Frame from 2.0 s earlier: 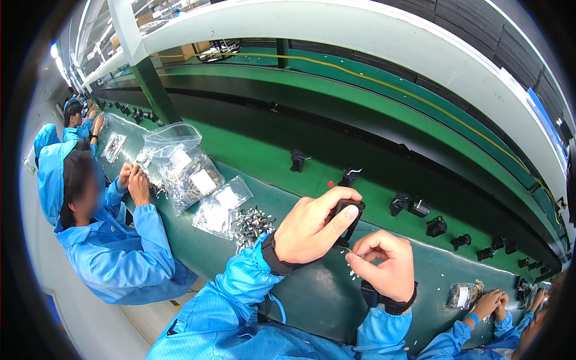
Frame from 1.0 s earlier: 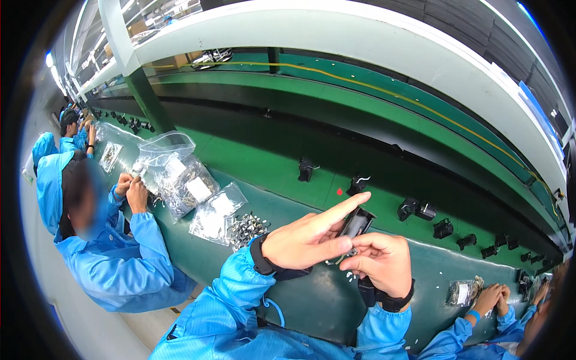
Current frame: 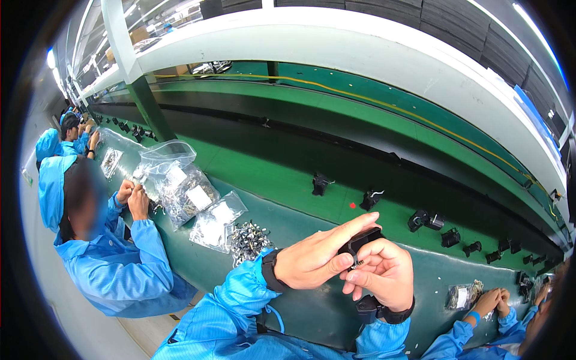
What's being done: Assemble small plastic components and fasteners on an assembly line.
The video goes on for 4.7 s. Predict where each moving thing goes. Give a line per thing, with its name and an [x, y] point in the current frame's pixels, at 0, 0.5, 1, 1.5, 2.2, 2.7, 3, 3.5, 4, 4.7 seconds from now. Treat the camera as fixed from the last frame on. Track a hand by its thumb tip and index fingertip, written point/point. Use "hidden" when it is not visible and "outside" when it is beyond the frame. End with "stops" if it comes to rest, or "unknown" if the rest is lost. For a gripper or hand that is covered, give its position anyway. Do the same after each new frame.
black plastic housing: [362, 243] [355, 245] [348, 235] [343, 224] [338, 214] [340, 220] [346, 222] [348, 239] [350, 237] [345, 224]
thin flex cable: [355, 264] [348, 252] [344, 246] [343, 224] [340, 210] [343, 218] [345, 220] [344, 234] [346, 225] hidden
left hand: [357, 261]/[372, 212] [354, 262]/[372, 224] [346, 249]/[365, 224] [343, 232]/[356, 216] [340, 233]/[349, 203] [345, 254]/[355, 207] [351, 252]/[357, 205] [350, 269]/[363, 214] [352, 276]/[357, 215] [341, 249]/[343, 240]
right hand: [351, 273]/[355, 257] [360, 263]/[362, 255] [351, 263]/[355, 248] [339, 257]/[344, 247] [351, 240]/[354, 233] [356, 248]/[357, 241] [359, 245]/[363, 240] [361, 256]/[365, 250] [360, 247]/[368, 240] [338, 259]/[344, 255]

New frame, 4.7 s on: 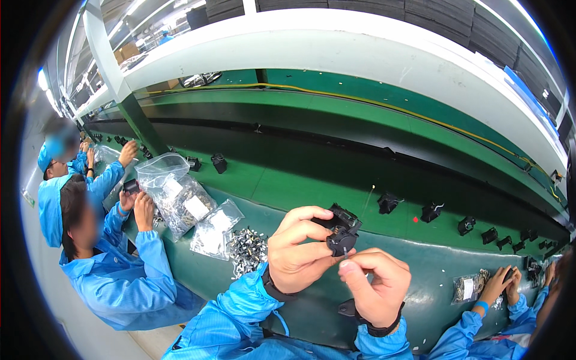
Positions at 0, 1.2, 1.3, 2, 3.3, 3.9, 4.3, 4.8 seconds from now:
black plastic housing: [341, 230] [351, 242] [350, 242] [351, 248] [391, 201] [427, 212] stops
left hand: [344, 255]/[344, 245] [346, 263]/[343, 252] [347, 263]/[344, 253] [345, 269]/[345, 254] [386, 338]/[396, 328] outside outside outside
right hand: [340, 265]/[346, 261] [331, 285]/[343, 287] [330, 281]/[342, 286] [328, 280]/[343, 291] [383, 209]/[391, 184] [299, 281]/[301, 276] [304, 284]/[304, 277] [313, 285]/[318, 281]

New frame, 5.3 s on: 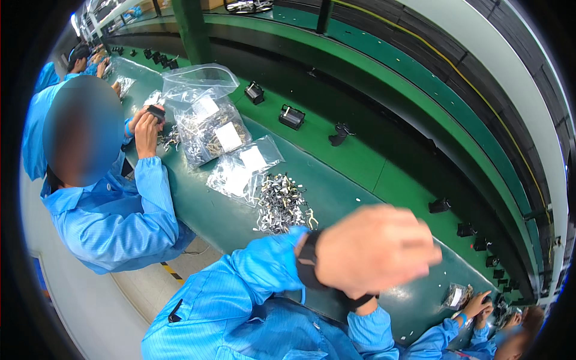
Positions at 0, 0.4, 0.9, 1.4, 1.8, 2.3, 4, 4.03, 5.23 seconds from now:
thin yellowish flex cable: [346, 242] [372, 237] [441, 238] [440, 241] [430, 247] [432, 250] hidden hidden [415, 224]
left hand: [416, 271]/[433, 256] [397, 209]/[406, 196] [404, 235]/[410, 231] [402, 239]/[405, 235] [397, 242]/[400, 236] [397, 241]/[398, 236] [399, 225]/[408, 222] [399, 225]/[409, 221] [404, 218]/[393, 205]
right hand: [337, 264]/[346, 249] [364, 242]/[371, 239] [403, 241]/[421, 238] [405, 246]/[418, 241] [412, 245]/[425, 240] [405, 244]/[419, 249] [408, 224]/[402, 215] [407, 224]/[403, 214] [405, 223]/[407, 219]

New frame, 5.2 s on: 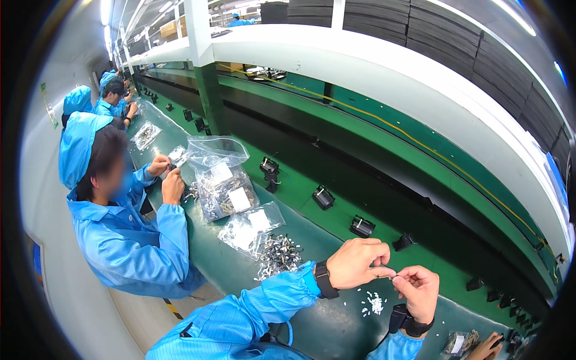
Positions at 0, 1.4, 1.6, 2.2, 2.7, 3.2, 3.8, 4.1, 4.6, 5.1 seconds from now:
thin yellowish flex cable: [392, 276] [422, 260] [416, 258] [417, 256] [413, 262] [412, 260] [411, 247] [417, 229] [407, 248] [419, 262]
left hand: [391, 274]/[380, 263] outside outside outside/[223, 357] outside [341, 236]/[337, 249] [369, 251]/[363, 249] [382, 259]/[380, 249] [389, 270]/[393, 259] [388, 322]/[392, 312]
right hand: [394, 279]/[396, 275] [429, 266]/[428, 266] [423, 262]/[423, 262] [424, 261]/[424, 262] [420, 268]/[421, 267] [420, 267]/[422, 265] [408, 270]/[417, 258] [407, 262]/[420, 242] [411, 273]/[416, 261] [422, 275]/[425, 270]

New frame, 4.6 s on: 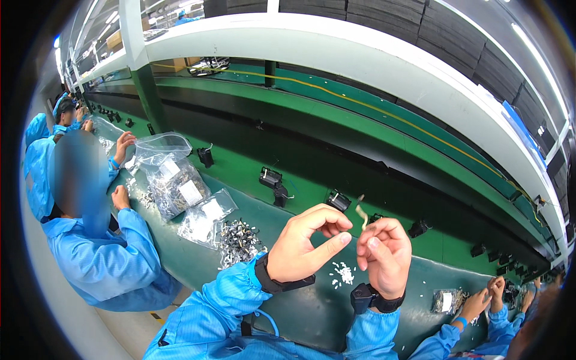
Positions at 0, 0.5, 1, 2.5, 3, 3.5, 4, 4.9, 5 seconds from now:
thin yellowish flex cable: [363, 214] [382, 228] [371, 232] [385, 208] [402, 206] [407, 206] [400, 212] [351, 257] [352, 257]
black plastic housing: [270, 177] [270, 177] [270, 177] [316, 193] [353, 251] [355, 214] [356, 166] [388, 165] [386, 169]
left hand: [346, 240]/[349, 228] [363, 297]/[366, 286] [306, 212]/[304, 191] [312, 202]/[312, 181] [343, 222]/[358, 198] [353, 220]/[369, 212] [346, 210]/[352, 197] [355, 225]/[359, 204] [356, 227]/[361, 205]
right hand: [373, 239]/[376, 227] [388, 242]/[391, 236] [376, 252]/[378, 238] [378, 227]/[387, 212] [402, 223]/[408, 214] [407, 226]/[413, 218] [402, 231]/[407, 222] [359, 259]/[367, 258] [359, 260]/[367, 258]

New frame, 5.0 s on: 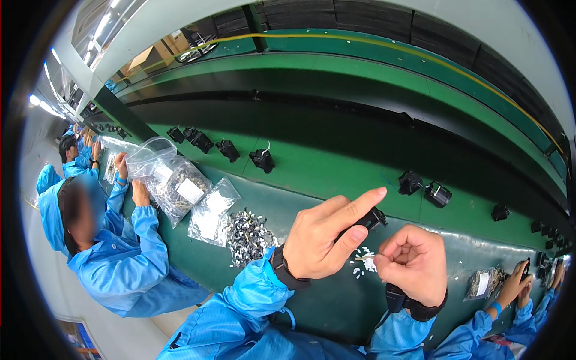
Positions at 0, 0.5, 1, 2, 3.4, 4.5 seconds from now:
black plastic housing: [367, 221] [366, 218] [351, 212] [358, 218] [364, 234] [359, 232]
left hand: [365, 228]/[375, 188] [364, 227]/[370, 187] [357, 214]/[351, 185] [376, 223]/[363, 203] [349, 261]/[379, 209] [347, 260]/[369, 204]
right hand: [376, 260]/[386, 259] [370, 254]/[382, 251] [354, 243]/[362, 241] [358, 251]/[361, 238] [369, 260]/[368, 244] [371, 257]/[369, 246]

